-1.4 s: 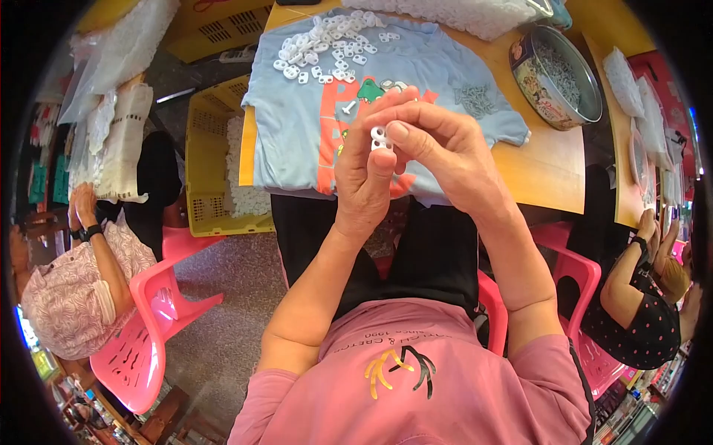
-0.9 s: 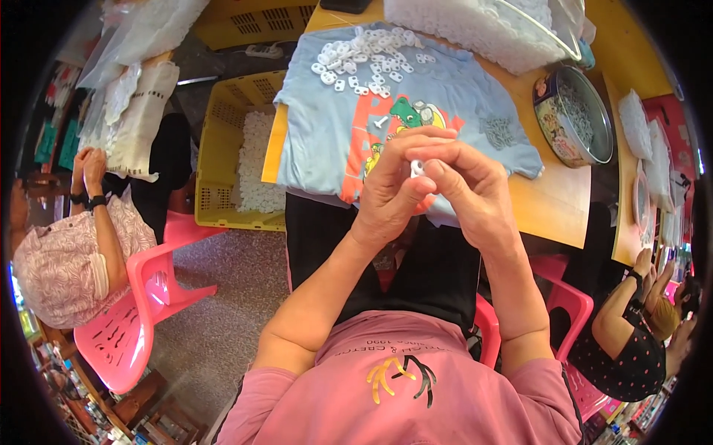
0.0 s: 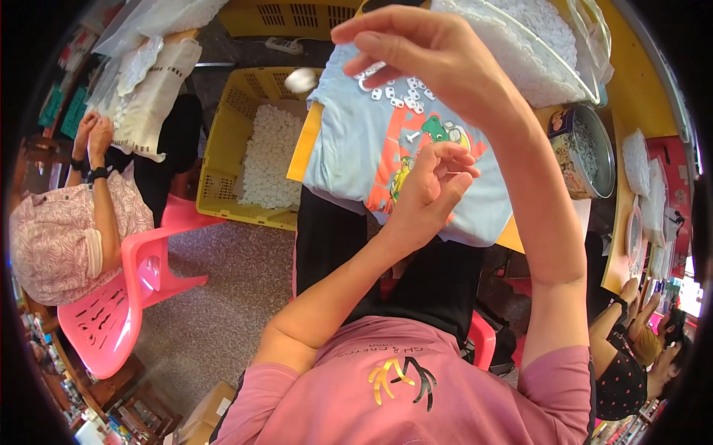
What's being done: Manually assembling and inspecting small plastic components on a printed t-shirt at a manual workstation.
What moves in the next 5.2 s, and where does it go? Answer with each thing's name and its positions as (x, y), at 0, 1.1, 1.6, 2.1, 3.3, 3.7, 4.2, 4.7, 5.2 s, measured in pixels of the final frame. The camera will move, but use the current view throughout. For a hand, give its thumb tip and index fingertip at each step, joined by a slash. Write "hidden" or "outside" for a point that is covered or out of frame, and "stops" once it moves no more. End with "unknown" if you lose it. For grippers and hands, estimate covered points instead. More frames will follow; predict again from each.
white two-hole plastic piece: hidden (458, 143) (460, 162) (458, 183) (472, 187) stops
left hand: (471, 178)/(465, 153) (449, 159)/(444, 150) (456, 167)/(456, 165) (453, 167)/(458, 170) (466, 190)/(468, 185) stops
right hand: (366, 38)/(353, 35) (473, 139)/(461, 142) (468, 168)/(465, 162) (466, 185)/(469, 170) (513, 143)/(516, 140) (505, 143)/(510, 141) (519, 140)/(521, 135) (499, 143)/(504, 140) (510, 147)/(513, 142)

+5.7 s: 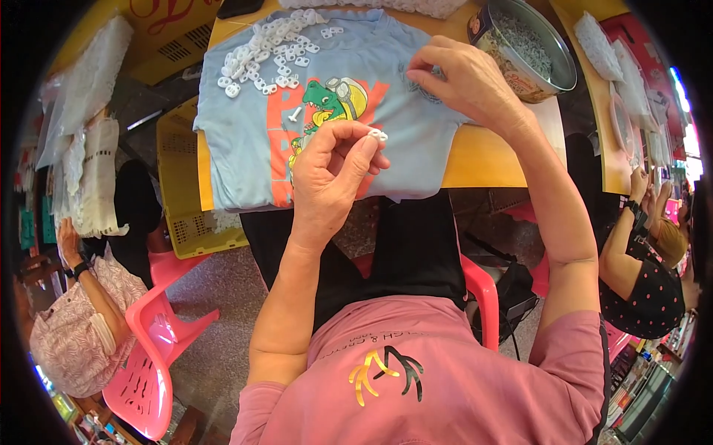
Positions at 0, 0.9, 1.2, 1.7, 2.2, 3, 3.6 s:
right hand: (419, 73)/(421, 65) (416, 67)/(412, 70) (406, 101)/(408, 92) (398, 121)/(402, 115) (401, 118)/(401, 109) (380, 118)/(374, 109) (378, 112)/(377, 121)

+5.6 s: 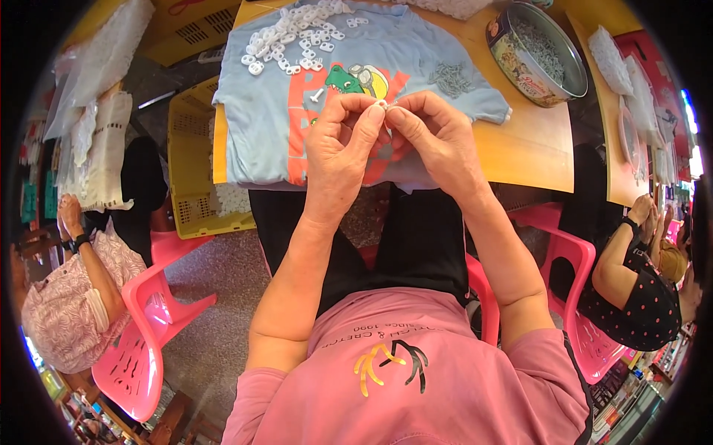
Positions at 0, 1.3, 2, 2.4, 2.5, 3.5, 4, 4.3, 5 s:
white two-hole plastic piece: (381, 105) (387, 110) (386, 108) (393, 108) (385, 110) (363, 94) stops
left hand: (378, 111)/(379, 107) (385, 117)/(383, 118) (386, 112)/(384, 115) (393, 113)/(391, 118) (385, 111)/(384, 118) (358, 95)/(365, 100) stops
right hand: (392, 113)/(389, 113) (405, 116)/(410, 115) (399, 115)/(404, 113) (411, 109)/(419, 109) (408, 112)/(417, 111) (396, 78)/(398, 79) (271, 67)/(264, 64) (274, 66)/(270, 60) (279, 74)/(274, 61)

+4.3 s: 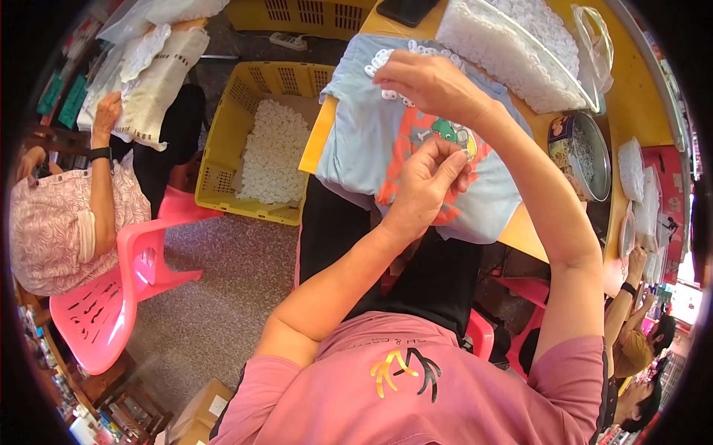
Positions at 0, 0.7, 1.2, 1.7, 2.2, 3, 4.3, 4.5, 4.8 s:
white two-hole plastic piece: hidden (386, 95) (461, 96) (482, 130) (479, 147) stops
right hand: (390, 88)/(388, 81) (391, 96)/(390, 83) (469, 101)/(457, 95) (496, 134)/(480, 125) (494, 153)/(476, 141) (492, 161)/(484, 146) (485, 160)/(481, 144) stops

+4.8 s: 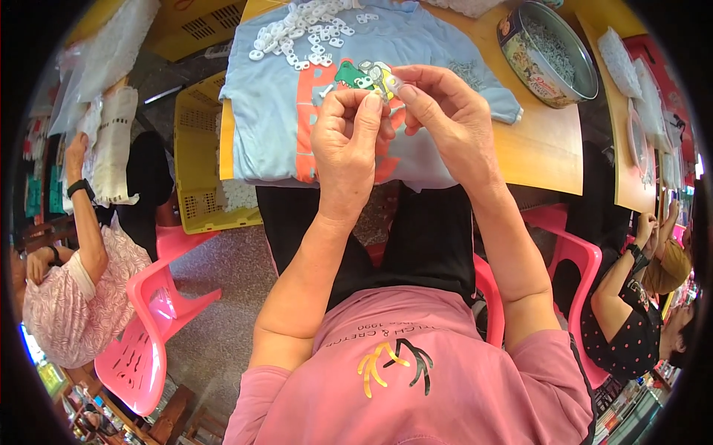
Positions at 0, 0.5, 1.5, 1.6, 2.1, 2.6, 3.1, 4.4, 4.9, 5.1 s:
white two-hole plastic piece: (377, 93) (377, 94) (375, 100) (374, 100) (369, 102) (369, 103) (371, 126) hidden hidden hidden
white two-hole plastic piece: (393, 83) (391, 86) (380, 90) (379, 90) (372, 92) (373, 94) (372, 117) hidden hidden hidden
white plastic peg: (325, 91) (325, 91) (325, 91) (325, 91) (325, 91) (325, 91) (325, 91) (326, 93) (386, 22) (387, 22)
left hand: (373, 97)/(374, 102) (373, 101)/(373, 103) (371, 101)/(373, 91) (371, 101)/(374, 88) (364, 107)/(388, 78) (363, 104)/(388, 78) (368, 123)/(398, 98) (425, 141)/(435, 115) stops
right hand: (403, 90)/(395, 75) (400, 95)/(395, 77) (399, 93)/(385, 81) (399, 93)/(383, 81) (393, 93)/(376, 86) (392, 95)/(376, 90) (392, 121)/(378, 111) (343, 84)/(338, 81) (387, 27)/(387, 17) (342, 52)/(344, 44)

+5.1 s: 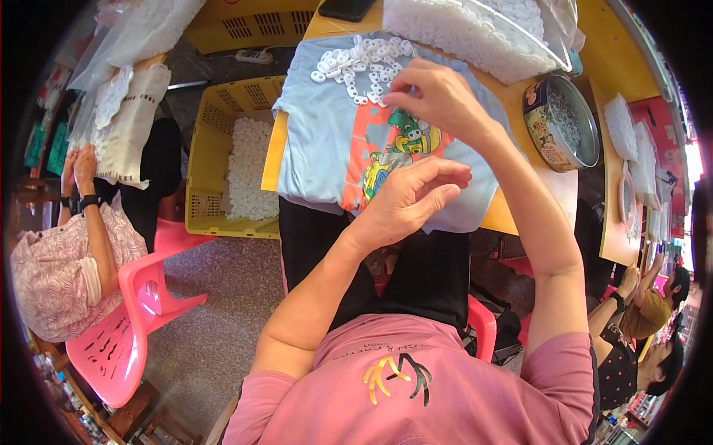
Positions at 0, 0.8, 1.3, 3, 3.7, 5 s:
white two-hole plastic piece: hidden (377, 103) (439, 129) (434, 158) (435, 157) (441, 161)
left hand: (455, 193)/(466, 174) (450, 185)/(459, 170) (430, 157)/(433, 149) (426, 158)/(427, 158) (428, 159)/(427, 157) (434, 162)/(436, 161)
right hand: (395, 95)/(397, 88) (385, 104)/(387, 96) (446, 125)/(438, 121) (497, 173)/(497, 164) (498, 174)/(501, 168) (490, 164)/(495, 159)

